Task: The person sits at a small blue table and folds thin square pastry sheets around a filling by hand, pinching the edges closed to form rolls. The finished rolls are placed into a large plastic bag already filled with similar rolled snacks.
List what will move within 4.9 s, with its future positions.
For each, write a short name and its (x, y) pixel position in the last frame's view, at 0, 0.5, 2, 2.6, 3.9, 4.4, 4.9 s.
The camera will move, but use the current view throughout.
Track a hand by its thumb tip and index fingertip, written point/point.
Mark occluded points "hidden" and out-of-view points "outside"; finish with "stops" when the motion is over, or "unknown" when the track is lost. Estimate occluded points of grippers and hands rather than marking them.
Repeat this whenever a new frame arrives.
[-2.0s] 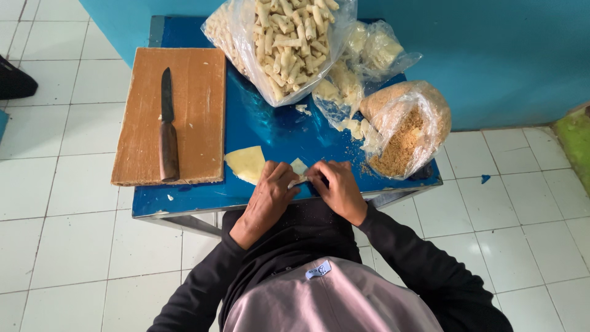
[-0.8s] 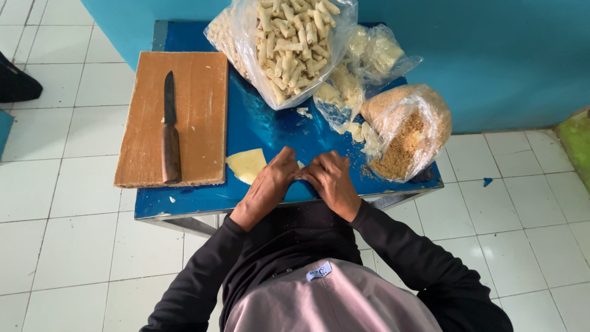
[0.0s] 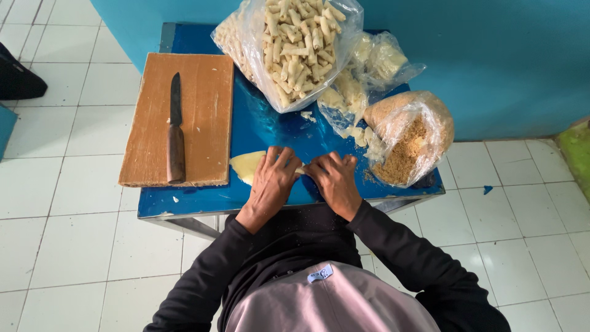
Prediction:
stack of yellow pastry sheets: (248, 166) (248, 166) (283, 160) (274, 163) (271, 166) (272, 163) (277, 165)
thin pastry sheet: hidden hidden (289, 154) (322, 138) (307, 138) stops
thin pastry sheet: hidden hidden hidden hidden (315, 123) (309, 145) (309, 143)
left hand: (296, 178)/(298, 165) (256, 161)/(261, 144) (292, 161)/(285, 145) (269, 158)/(267, 146) (268, 163)/(266, 147) (245, 154)/(266, 144) (277, 164)/(275, 144)
right hand: (308, 173)/(307, 167) (312, 170)/(303, 158) (299, 161)/(295, 159) (327, 137)/(328, 134) (319, 132)/(318, 129) (311, 159)/(307, 150) (291, 163)/(289, 159)

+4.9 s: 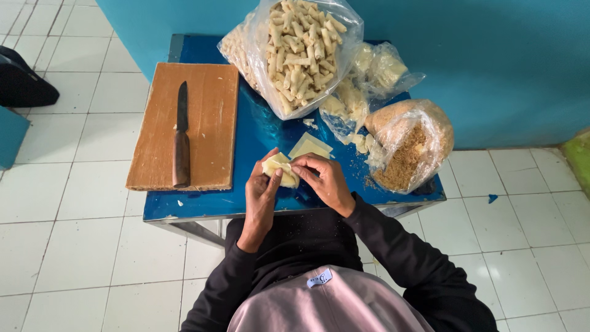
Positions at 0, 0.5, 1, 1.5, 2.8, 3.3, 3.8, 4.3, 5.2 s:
stack of yellow pastry sheets: (279, 171) (281, 171) (282, 172) (279, 171) (278, 175) (279, 175) (271, 164) (270, 164) (258, 163)
thin pastry sheet: (284, 165) (286, 166) (287, 166) (304, 160) hidden hidden (311, 160) stops
thin pastry sheet: hidden hidden hidden hidden (294, 163) (298, 167) (316, 168) (310, 173) (317, 172)
left hand: (279, 170)/(278, 151) (282, 172)/(281, 152) (284, 172)/(281, 150) (272, 172)/(272, 154) (270, 164)/(275, 155) (290, 168)/(281, 165) (266, 163)/(271, 157) (277, 169)/(275, 155) (314, 197)/(313, 177)
right hand: (294, 169)/(291, 165) (296, 167)/(293, 166) (298, 169)/(293, 167) (323, 158)/(318, 156) (306, 162)/(301, 163) (306, 164)/(305, 165) (323, 145)/(321, 143) (315, 183)/(307, 175) (356, 93)/(355, 95)

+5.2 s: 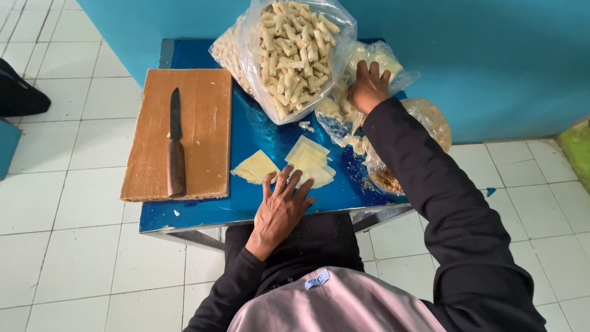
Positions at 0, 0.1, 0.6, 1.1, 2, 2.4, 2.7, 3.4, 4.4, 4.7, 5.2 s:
left hand: (313, 199)/(311, 179) (312, 199)/(310, 179) (312, 199)/(310, 176) (309, 196)/(301, 176) (314, 197)/(302, 182) (314, 197)/(303, 182) (313, 195)/(302, 181) (312, 195)/(302, 180) (293, 178)/(286, 168) (291, 182)/(283, 175) (296, 174)/(292, 176)
right hand: (351, 92)/(350, 94) (350, 93)/(349, 93) (363, 93)/(349, 102) (330, 163)/(307, 157) (330, 146)/(299, 140) (335, 160)/(305, 155) (366, 112)/(350, 110) (325, 159)/(308, 154) (390, 178)/(394, 182) (392, 184)/(390, 177) (315, 173)/(314, 171)

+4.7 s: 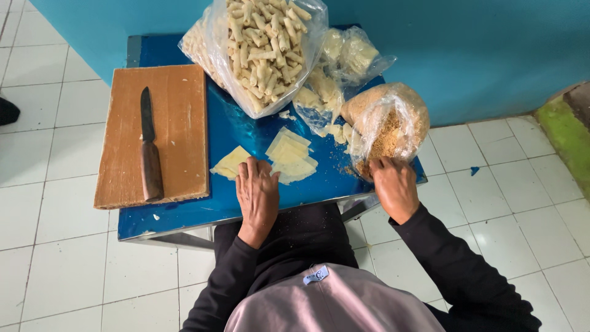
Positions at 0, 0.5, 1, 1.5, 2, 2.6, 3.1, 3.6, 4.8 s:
thin pastry sheet: (296, 169) (296, 169) (294, 169) (299, 169) (295, 173) (296, 167) (290, 170) (292, 170) (287, 156)
left hand: (276, 176)/(268, 170) (281, 168)/(277, 171) (290, 184)/(282, 165) (287, 176)/(287, 169) (289, 184)/(289, 168) (290, 176)/(289, 169) (285, 163)/(286, 163) (284, 159)/(284, 160) (287, 162)/(286, 152)
right hand: (378, 171)/(375, 164) (300, 166)/(299, 163) (327, 179)/(294, 170) (318, 171)/(314, 163) (309, 171)/(301, 166) (296, 161)/(301, 160) (294, 173)/(293, 167) (291, 170)/(294, 165) (295, 159)/(291, 152)

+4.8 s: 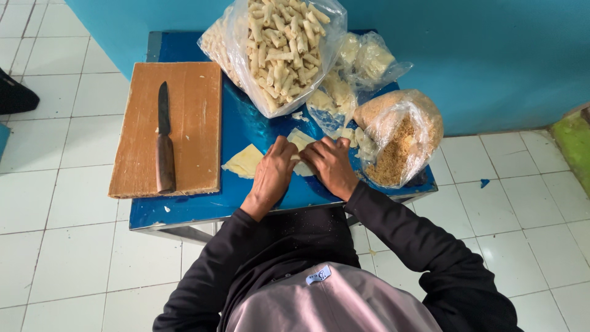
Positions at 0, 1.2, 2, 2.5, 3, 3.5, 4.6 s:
thin pastry sheet: (303, 168) (303, 168) (303, 168) (303, 168) (309, 164) (309, 163) (308, 156)
left hand: (296, 162)/(295, 153) (292, 164)/(284, 155) (288, 167)/(280, 162) (290, 163)/(286, 163) (295, 163)/(292, 157) (295, 169)/(294, 157) (299, 155)/(299, 153)
right hand: (304, 160)/(300, 153) (331, 45)/(326, 31) (382, 167)/(379, 164) (308, 159)/(305, 157) (340, 183)/(310, 177) (320, 162)/(325, 160) (309, 156)/(308, 153)

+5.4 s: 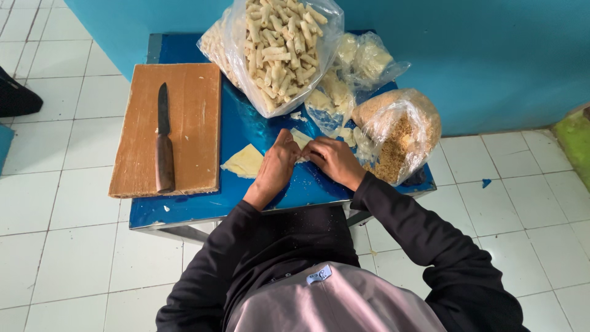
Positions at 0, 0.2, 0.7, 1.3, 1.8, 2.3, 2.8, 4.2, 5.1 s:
thin pastry sheet: (302, 156) (300, 156) (300, 158) (298, 152) (304, 144) (307, 138) hidden hidden hidden
left hand: (294, 155)/(296, 152) (294, 155)/(296, 150) (295, 151)/(295, 151) (295, 157)/(294, 147) (287, 156)/(282, 144) (290, 155)/(283, 149) (286, 155)/(287, 148) (290, 151)/(288, 140) (298, 165)/(297, 149)
right hand: (305, 156)/(306, 152) (303, 160)/(305, 155) (301, 158)/(302, 152) (302, 152)/(304, 147) (308, 149)/(299, 139) (316, 139)/(307, 134) (373, 117)/(377, 124) (336, 165)/(302, 162) (315, 149)/(311, 145)

